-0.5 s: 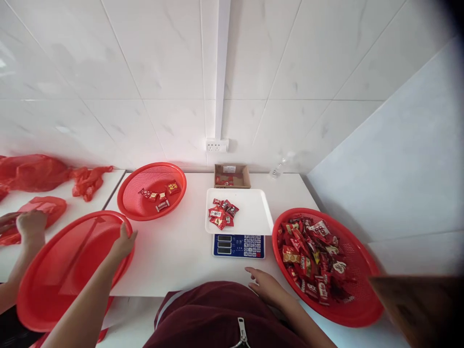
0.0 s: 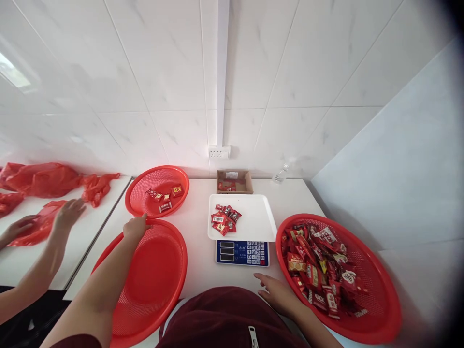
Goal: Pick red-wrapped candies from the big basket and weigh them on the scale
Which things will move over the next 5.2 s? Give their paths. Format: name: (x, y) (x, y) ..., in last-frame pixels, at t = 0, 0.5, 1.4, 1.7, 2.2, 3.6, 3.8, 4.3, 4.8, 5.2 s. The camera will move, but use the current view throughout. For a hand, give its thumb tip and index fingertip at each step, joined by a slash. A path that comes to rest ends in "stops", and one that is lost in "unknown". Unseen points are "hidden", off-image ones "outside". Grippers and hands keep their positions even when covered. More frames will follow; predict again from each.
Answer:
red plastic basket: (157, 191) (122, 196) (70, 244) stops
bunch of small red candies: (221, 226) (221, 226) (221, 224) (224, 218) (224, 222) (185, 222) stops
handful of small red candies: (231, 215) (231, 215) (231, 215) (231, 215) (231, 215) (231, 215) (237, 214) (237, 211) (209, 202) (169, 224)
left hand: (151, 225)/(147, 217) (136, 220)/(124, 216) (228, 234)/(226, 212) (232, 231)/(231, 215) (226, 217)/(225, 212) (232, 226)/(226, 208) (241, 224)/(233, 204) (240, 216)/(236, 211) (212, 200)/(209, 201) (206, 213)/(204, 205)
right hand: (262, 292)/(253, 275) (264, 296)/(255, 277) (271, 264)/(269, 253) (273, 268)/(270, 258) (274, 268)/(270, 259) stops

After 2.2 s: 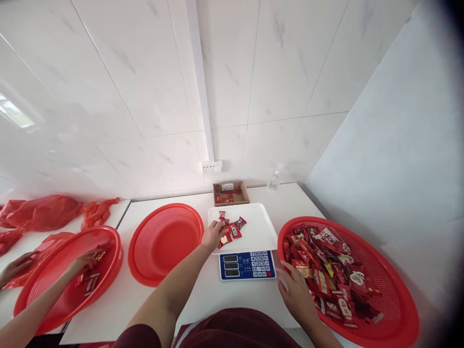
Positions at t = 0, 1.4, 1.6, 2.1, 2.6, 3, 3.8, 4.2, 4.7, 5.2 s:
bunch of small red candies: (223, 235) (181, 238) (181, 238) (181, 238) (181, 238) (181, 238) hidden hidden hidden hidden
handful of small red candies: (236, 228) (236, 228) (236, 226) (236, 224) (207, 217) (169, 244) stops
red snack bag: hidden hidden hidden hidden hidden hidden hidden hidden (331, 267) (281, 270)
yellow and red snack packet: hidden hidden hidden hidden hidden hidden hidden hidden (320, 249) (266, 241)
left hand: (225, 230)/(225, 225) (232, 239)/(225, 221) (241, 236)/(232, 216) (240, 228)/(236, 223) (210, 215)/(208, 216) (205, 228)/(203, 220) (187, 238)/(187, 234) (205, 248)/(207, 244) (211, 255)/(214, 251) (258, 260)/(257, 251)
right hand: (280, 279)/(275, 269) (279, 279)/(274, 270) (278, 279)/(274, 270) (280, 279)/(275, 272) (279, 279)/(274, 271) (280, 280)/(274, 272) (313, 279)/(314, 264) (341, 272)/(336, 260) (336, 259)/(329, 258) (273, 253)/(272, 253)

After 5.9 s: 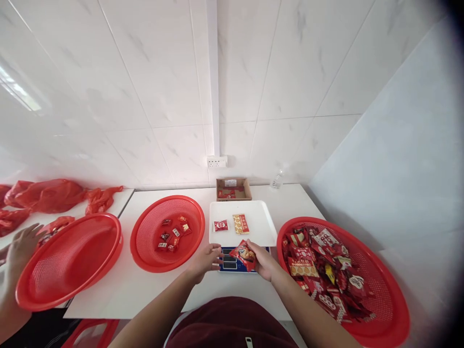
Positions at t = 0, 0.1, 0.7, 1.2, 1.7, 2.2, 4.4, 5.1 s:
red snack bag: (244, 255) (238, 260) (227, 256) (226, 256) (217, 262) (214, 237) (222, 211) (222, 211)
red and white candy packet: hidden hidden (349, 267) (368, 271) (254, 237) (232, 234) stops
small dark red candy: hidden hidden hidden hidden hidden (268, 246) (231, 220) (231, 220)
left hand: (223, 246)/(223, 248) (230, 252)/(232, 254) (232, 258)/(232, 251) (230, 258)/(229, 252) (219, 259)/(219, 256) (217, 231)/(216, 231) unknown
right hand: (244, 239)/(242, 244) (239, 244)/(237, 247) (339, 273)/(352, 265) (364, 273)/(369, 275) (253, 239)/(251, 237) (266, 250)/(263, 246) unknown

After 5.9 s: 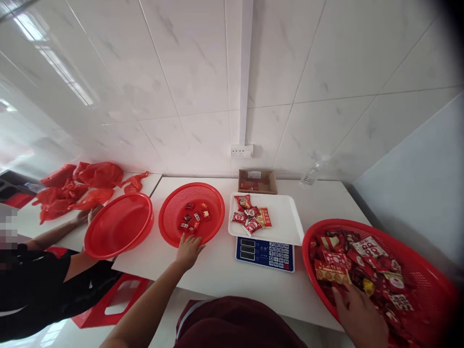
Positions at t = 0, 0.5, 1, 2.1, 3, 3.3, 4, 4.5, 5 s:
red plastic basket: (120, 225) (114, 224) (165, 189) (193, 201) stops
red plastic basket: (191, 215) (131, 238) stops
red and white candy packet: (239, 217) (239, 217) (239, 217) (242, 216) (216, 205) (194, 218) stops
small dark red candy: (251, 212) (251, 212) (251, 212) hidden (223, 196) (209, 214) stops
left hand: (204, 244)/(203, 239) (153, 221)/(146, 217) (157, 215)/(167, 209) (212, 237)/(215, 227) (209, 240)/(214, 230) stops

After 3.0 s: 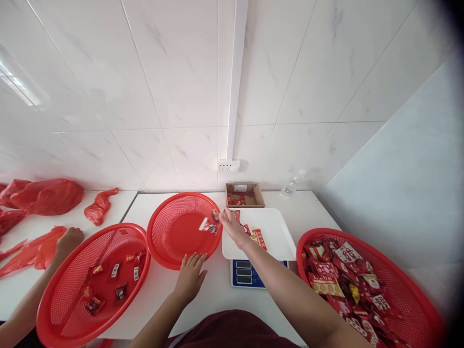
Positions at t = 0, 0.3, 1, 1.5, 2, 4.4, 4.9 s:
red snack bag: (234, 217) (234, 217) (233, 217) (233, 219) (239, 221) (175, 219) (175, 219)
red and white candy packet: (208, 226) (181, 244) (181, 244) (181, 244) (181, 244) hidden hidden
small dark red candy: (216, 216) (200, 238) (200, 238) (200, 238) (200, 238) hidden hidden
pink-red snack packet: hidden hidden hidden hidden hidden (351, 297) (311, 255)
yellow wrapped candy: (355, 293) (355, 293) (355, 293) (355, 293) hidden (362, 287) (310, 245)
left hand: (202, 270)/(207, 256) (201, 271)/(207, 256) (201, 271)/(207, 256) (201, 272)/(207, 256) (200, 273)/(207, 256) (229, 268)/(231, 260) (234, 270)/(238, 262)
right hand: (220, 214)/(221, 208) (236, 231)/(242, 218) (229, 226)/(231, 214) (236, 225)/(238, 216) (243, 227)/(241, 227) (362, 288)/(354, 279) (318, 245)/(313, 241)

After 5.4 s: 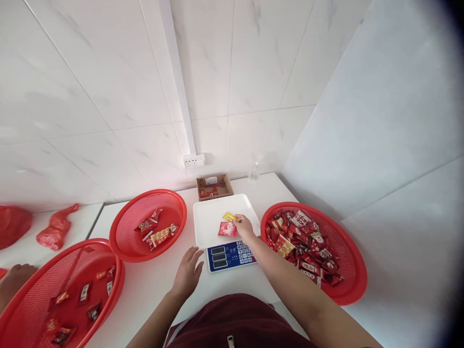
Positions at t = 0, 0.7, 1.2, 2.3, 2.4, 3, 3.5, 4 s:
pink-red snack packet: (228, 229) (210, 233) stops
yellow wrapped candy: (231, 217) (215, 216) stops
bunch of dark red candy packets: hidden (320, 252) (328, 253) (338, 255) (339, 255) (225, 252) (218, 229) (213, 228)
left hand: (200, 261)/(205, 252) (216, 259)/(216, 244) (211, 266)/(211, 252) (210, 268)/(211, 257) (211, 268)/(213, 256) (221, 244)/(227, 248) (205, 221)/(204, 222) (208, 231)/(206, 224)
right hand: (233, 220)/(232, 216) (311, 253)/(318, 248) (318, 246)/(318, 247) (329, 247)/(338, 250) (328, 243)/(339, 247) (218, 247)/(223, 244) (222, 233)/(227, 228) (220, 231)/(217, 226)

